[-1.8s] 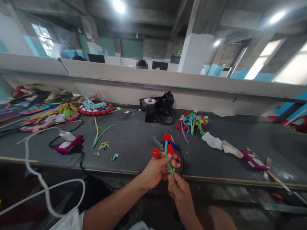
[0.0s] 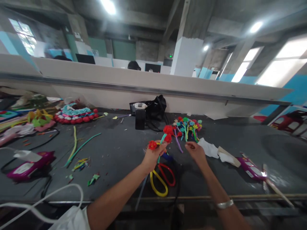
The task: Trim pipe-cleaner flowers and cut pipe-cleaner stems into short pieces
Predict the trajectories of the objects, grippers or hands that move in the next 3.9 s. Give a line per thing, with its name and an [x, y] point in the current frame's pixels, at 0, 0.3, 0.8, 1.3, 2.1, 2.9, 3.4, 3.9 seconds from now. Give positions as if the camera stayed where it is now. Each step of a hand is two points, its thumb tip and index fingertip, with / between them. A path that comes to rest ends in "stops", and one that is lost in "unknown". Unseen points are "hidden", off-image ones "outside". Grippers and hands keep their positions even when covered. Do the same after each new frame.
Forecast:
red flower sprig with teal stem: [163, 140] [164, 135] [160, 136] [167, 131] [164, 133] [160, 132] [163, 132] [163, 132]
red flower sprig with purple stem: [177, 138] [177, 138] [175, 135] [172, 126] [170, 129] hidden hidden hidden
blue flower sprig: hidden hidden hidden hidden [193, 124] [165, 131] [169, 131] [168, 132]
left hand: [168, 142]/[166, 149] [167, 141]/[168, 140] [167, 139]/[168, 140] [177, 134]/[176, 134] [172, 135]/[173, 135] [171, 134]/[172, 137] stops
right hand: [186, 144]/[186, 144] [177, 143]/[179, 145] [179, 141]/[178, 145] [180, 140]/[180, 143] [187, 130]/[189, 130] [187, 133]/[189, 134] [192, 132]/[194, 132] unknown

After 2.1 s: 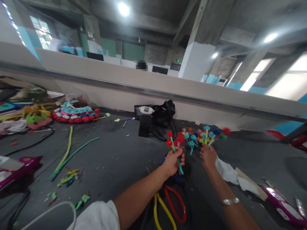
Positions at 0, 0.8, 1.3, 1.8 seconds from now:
blue flower sprig: [207, 137] [174, 143] [178, 143] [177, 144]

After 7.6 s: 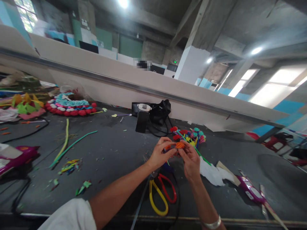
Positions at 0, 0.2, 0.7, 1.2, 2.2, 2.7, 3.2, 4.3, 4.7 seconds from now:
orange flower sprig: [179, 146] [177, 146] [179, 147] [178, 148] [178, 149] [170, 143] [167, 139] hidden hidden
yellow flower sprig with green stem: [193, 144] [193, 144] [193, 144] [193, 144] [193, 144] [193, 144] [193, 144] [193, 144] [198, 135]
left hand: [174, 150]/[177, 144] [173, 147]/[174, 145] [173, 150]/[175, 144] [174, 152]/[177, 149] [172, 152]/[178, 150] [170, 143]/[170, 137] [165, 139]/[162, 134] [164, 147]/[164, 144] [162, 146]/[164, 143]
right hand: [179, 149]/[182, 142] [178, 149]/[182, 143] [181, 148]/[181, 151] [183, 150]/[183, 150] [183, 150]/[183, 152] [177, 151]/[175, 148] [168, 152]/[166, 157] [198, 148]/[199, 147] [198, 143]/[197, 143]

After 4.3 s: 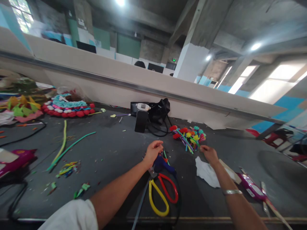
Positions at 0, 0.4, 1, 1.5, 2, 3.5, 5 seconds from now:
yellow flower sprig with green stem: [194, 139] [197, 135] [194, 134] [189, 138] [186, 139] [187, 146] [187, 146]
left hand: [164, 147]/[163, 143] [162, 146]/[163, 143] [151, 137]/[152, 135] [149, 136]/[150, 135] [151, 137]/[152, 136] [118, 172]/[123, 164] outside/[95, 208]
right hand: [198, 147]/[199, 146] [197, 142]/[197, 142] [189, 145]/[188, 144] [183, 150]/[181, 150] [182, 152]/[181, 150] [134, 180]/[129, 179] [107, 217]/[109, 210]

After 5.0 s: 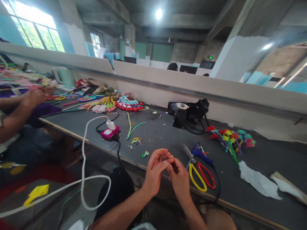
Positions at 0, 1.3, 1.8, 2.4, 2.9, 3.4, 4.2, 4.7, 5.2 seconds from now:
yellow and green pipe-cleaner stems: [130, 129] [130, 129] [130, 129] [130, 129] [130, 129] [134, 128] [146, 127] [187, 143] [227, 146]
right hand: [169, 164]/[168, 163] [173, 162]/[171, 170] [184, 160]/[179, 163] [180, 164]/[177, 166] [185, 161]/[182, 161] [180, 164]/[178, 165] [174, 159]/[171, 159] [178, 141]/[174, 145] [220, 140]/[214, 144]

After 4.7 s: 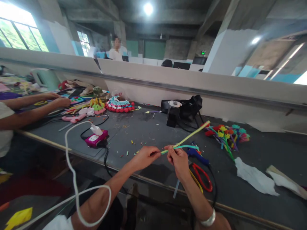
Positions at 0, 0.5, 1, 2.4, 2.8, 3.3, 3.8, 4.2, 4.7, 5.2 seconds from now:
scissors with yellow and red handles: [199, 176] [199, 176] [199, 176] [217, 168] [225, 178] [249, 187] stops
blue hot glue gun: [195, 154] [195, 154] [195, 154] [195, 154] [195, 154] [195, 154] [199, 145] [194, 141] [180, 143] [177, 143]
yellow and green pipe-cleaner stems: [180, 144] [222, 145] [183, 144] [147, 139] [147, 141] stops
left hand: [160, 154]/[160, 157] [146, 139]/[147, 142] [168, 152]/[171, 152] [143, 143]/[144, 139] [115, 149]/[116, 145] [105, 148]/[100, 142] [116, 150]/[114, 143] [178, 154]/[177, 147] [181, 157]/[181, 156] [172, 154]/[172, 157]
right hand: [170, 145]/[166, 149] [214, 140]/[209, 144] [170, 148]/[170, 158] [218, 177]/[221, 169] [231, 186]/[228, 178] [211, 162]/[212, 156] [203, 150]/[202, 147] [198, 149]/[189, 150] [183, 153]/[178, 149] [177, 151]/[172, 149]

